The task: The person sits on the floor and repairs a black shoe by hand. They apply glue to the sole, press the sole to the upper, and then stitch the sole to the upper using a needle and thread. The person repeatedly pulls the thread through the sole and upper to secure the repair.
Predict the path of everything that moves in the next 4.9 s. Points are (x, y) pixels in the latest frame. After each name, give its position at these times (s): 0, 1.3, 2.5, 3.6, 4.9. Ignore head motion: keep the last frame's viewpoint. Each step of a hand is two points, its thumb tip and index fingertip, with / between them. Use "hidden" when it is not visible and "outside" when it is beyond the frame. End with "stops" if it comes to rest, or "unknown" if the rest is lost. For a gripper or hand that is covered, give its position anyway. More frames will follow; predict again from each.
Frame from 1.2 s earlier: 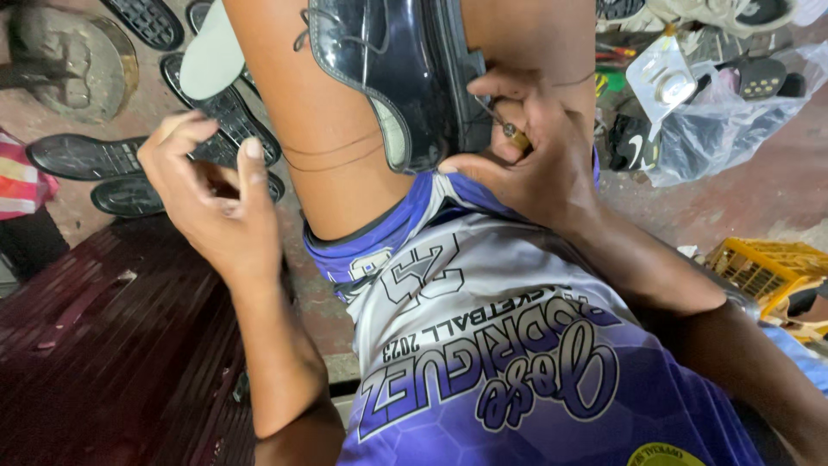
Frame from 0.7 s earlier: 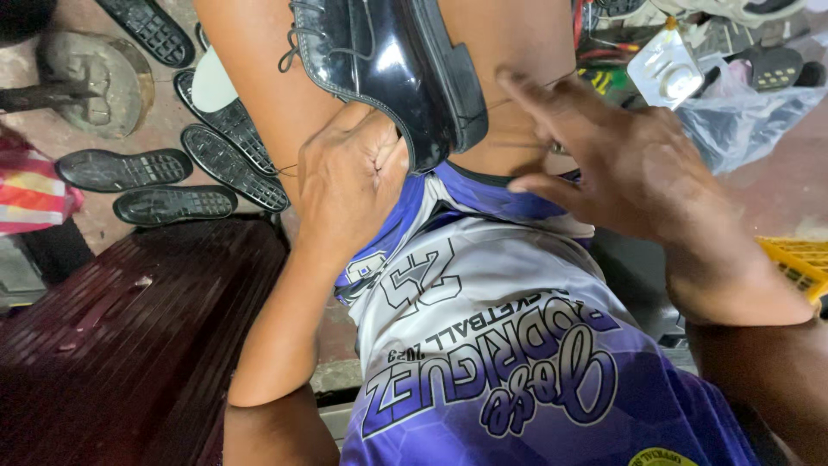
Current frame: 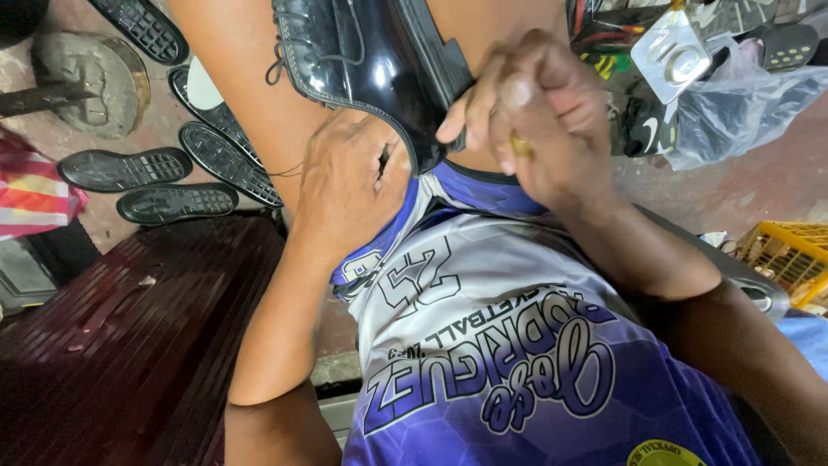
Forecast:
black leather shoe: (373, 67) (365, 59) (344, 43) (356, 47) (403, 34)
stitching awl with yellow handle: (520, 145) (647, 203) (448, 90) (451, 93) (496, 72)
black stitching thread: (287, 171) (517, 67) (499, 39) (278, 180) (428, 94)
left hand: (403, 144)/(395, 145) (406, 125)/(362, 163) (406, 109)/(372, 137) (404, 112)/(383, 141) (329, 163)/(340, 166)
right hand: (509, 82)/(506, 112) (705, 198)/(643, 212) (509, 104)/(465, 80) (502, 103)/(484, 98) (504, 76)/(515, 65)

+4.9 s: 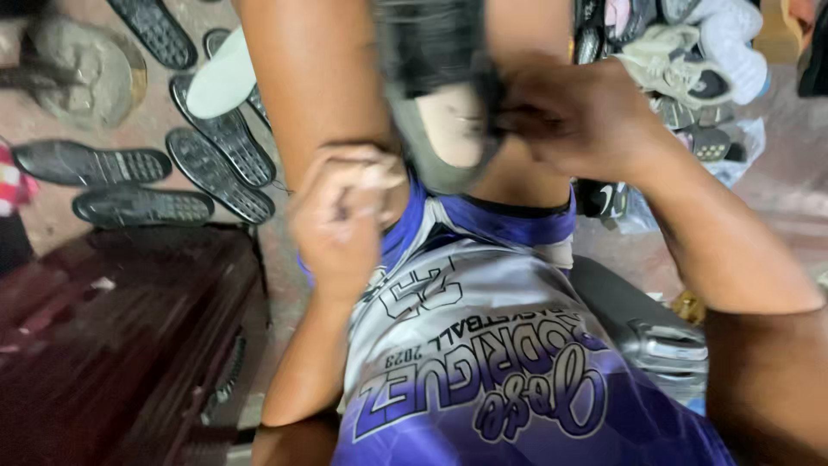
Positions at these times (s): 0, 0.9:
black leather shoe: (437, 78) (489, 75)
stitching awl with yellow handle: (511, 120) (565, 116)
right hand: (517, 125)/(527, 118) (547, 111)/(552, 114)

